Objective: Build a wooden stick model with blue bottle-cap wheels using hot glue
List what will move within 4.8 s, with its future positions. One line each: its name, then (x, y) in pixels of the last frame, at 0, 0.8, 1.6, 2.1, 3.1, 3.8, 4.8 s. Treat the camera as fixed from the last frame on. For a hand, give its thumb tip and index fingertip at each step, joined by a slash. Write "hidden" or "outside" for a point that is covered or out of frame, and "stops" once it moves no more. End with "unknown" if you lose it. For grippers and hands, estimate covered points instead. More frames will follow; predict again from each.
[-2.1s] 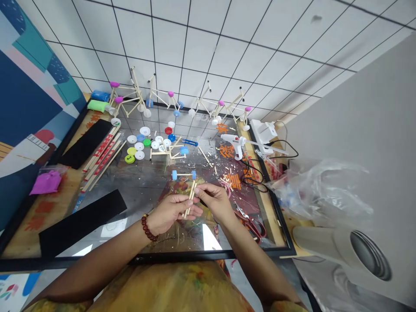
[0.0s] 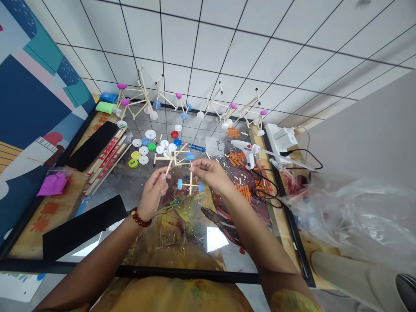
pair of short wooden sticks: (168, 170) (185, 201) (205, 194) (199, 206) (202, 213) (201, 212) (200, 200)
left hand: (172, 177)/(173, 171) (190, 205)/(192, 206) (193, 213)/(195, 211) (207, 205)/(207, 202) (214, 210)/(212, 210) (209, 210)/(208, 213) (200, 198)/(205, 197)
right hand: (187, 171)/(190, 169) (188, 191)/(193, 188) (217, 192)/(215, 190) (205, 242)/(193, 240) (217, 205)/(205, 200) (202, 202)/(201, 192) (203, 231)/(195, 230)

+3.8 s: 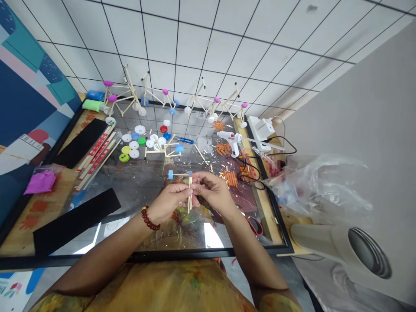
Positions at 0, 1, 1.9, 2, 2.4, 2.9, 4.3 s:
pair of short wooden sticks: (190, 194) (189, 183) (177, 181) (178, 182) (179, 186) (183, 196) (186, 195)
red-handled pliers: hidden hidden (208, 205) (210, 206) (222, 209) (216, 203) (216, 207)
left hand: (197, 190)/(197, 196) (189, 183)/(194, 181) (184, 177)/(183, 175) (185, 178)/(183, 176) (187, 182)/(188, 181) (194, 193)/(194, 190) (195, 193)/(195, 197)
right hand: (191, 185)/(190, 177) (193, 209)/(185, 209) (212, 209)/(216, 205) (220, 218)/(224, 215) (225, 220)/(229, 225) (219, 219)/(212, 210) (218, 221)/(215, 200)

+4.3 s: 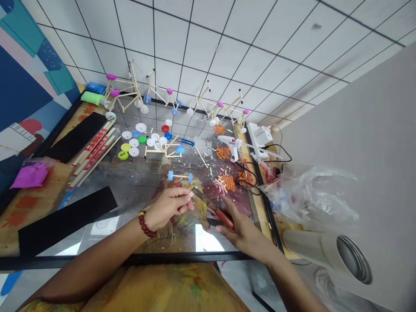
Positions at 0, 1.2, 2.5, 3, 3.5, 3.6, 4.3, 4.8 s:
pair of short wooden sticks: (187, 198) (181, 198) (185, 192) (185, 192) (185, 192) (184, 190) (182, 191) (184, 193)
red-handled pliers: (215, 211) (197, 201) (210, 208) (211, 208) (209, 205) (209, 203) stops
left hand: (197, 197)/(196, 200) (185, 186)/(181, 186) (195, 191)/(191, 195) (195, 193)/(190, 198) (193, 191)/(189, 204) (193, 190)/(189, 202) (190, 194)/(188, 200) (189, 192)/(186, 204)
right hand: (217, 225)/(214, 203) (180, 216)/(194, 195) (212, 222)/(208, 215) (216, 219)/(210, 216) (216, 214)/(210, 211) (217, 211)/(208, 205) (209, 216)/(201, 203) (218, 212)/(206, 198)

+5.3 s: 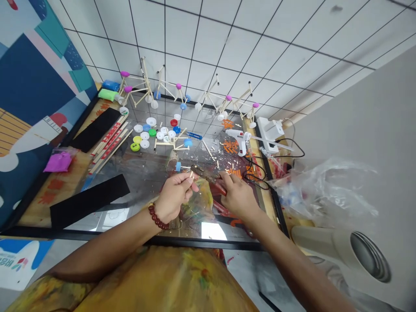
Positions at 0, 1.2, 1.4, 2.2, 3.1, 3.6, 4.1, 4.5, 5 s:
pair of short wooden sticks: (191, 177) (188, 175) (185, 171) (196, 182) (206, 192) (197, 190) (200, 186) (203, 191) (205, 199)
red-handled pliers: (214, 183) (216, 194) (217, 194) (222, 188) stops
red-handled scissors: hidden (253, 219) (253, 219) (253, 219) (253, 219) (247, 218) (233, 199) (221, 201) (217, 209)
left hand: (197, 178)/(198, 180) (193, 170)/(194, 164) (188, 167)/(189, 161) (203, 179)/(203, 173) (211, 191)/(211, 197) (205, 185)/(204, 185) (206, 186)/(208, 188) (208, 190)/(208, 199) (211, 194)/(207, 205)
right hand: (222, 188)/(218, 176) (214, 202)/(222, 190) (216, 202)/(223, 191) (198, 194)/(206, 179) (228, 181)/(225, 185) (250, 226)/(248, 221) (223, 199)/(225, 199) (208, 213)/(215, 195) (207, 210)/(216, 206)

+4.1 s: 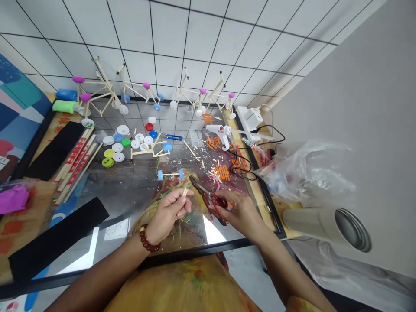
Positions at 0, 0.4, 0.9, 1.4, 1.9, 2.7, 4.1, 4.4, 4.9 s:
pair of short wooden sticks: (184, 196) (188, 201) (191, 209) (193, 211) (195, 213) (197, 213) (191, 201) (191, 200) (193, 207)
red-handled scissors: (220, 202) (208, 207) (206, 216) (207, 219) (208, 218) (211, 221) (225, 210) (212, 209) (208, 217)
left hand: (189, 196)/(193, 195) (192, 199)/(194, 207) (195, 204)/(195, 214) (197, 208)/(198, 219) (198, 208)/(199, 220) (202, 210)/(202, 221) (197, 202)/(199, 206) (197, 202)/(198, 202) (193, 205)/(197, 208)
right hand: (210, 203)/(213, 203) (197, 222)/(202, 200) (196, 218)/(205, 212) (207, 219)/(209, 219) (208, 222)/(210, 223) (212, 223)/(213, 224) (215, 202)/(219, 206) (204, 204)/(209, 204) (200, 216)/(206, 215)

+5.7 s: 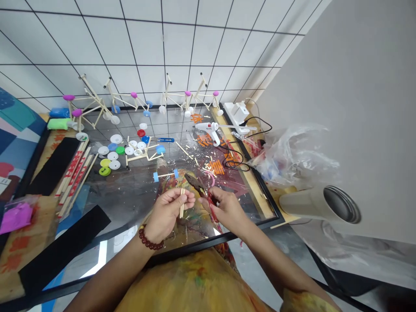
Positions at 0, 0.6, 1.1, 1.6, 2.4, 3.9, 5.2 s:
pair of short wooden sticks: (182, 202) (186, 194) (186, 193) (184, 195) (182, 183) (179, 186) (177, 213)
red-handled scissors: (211, 201) (215, 187) (217, 185) (211, 193) (216, 181) (207, 192) (237, 195)
left hand: (189, 196)/(189, 195) (175, 191)/(175, 191) (190, 199)/(191, 205) (191, 197)/(193, 199) (187, 183)/(187, 182) (182, 181)/(181, 179) (184, 208)/(182, 207)
right hand: (200, 200)/(209, 205) (194, 197)/(205, 195) (199, 194)/(208, 189) (197, 194)/(205, 191) (199, 180)/(207, 179) (188, 200)/(196, 195) (241, 196)/(239, 196)

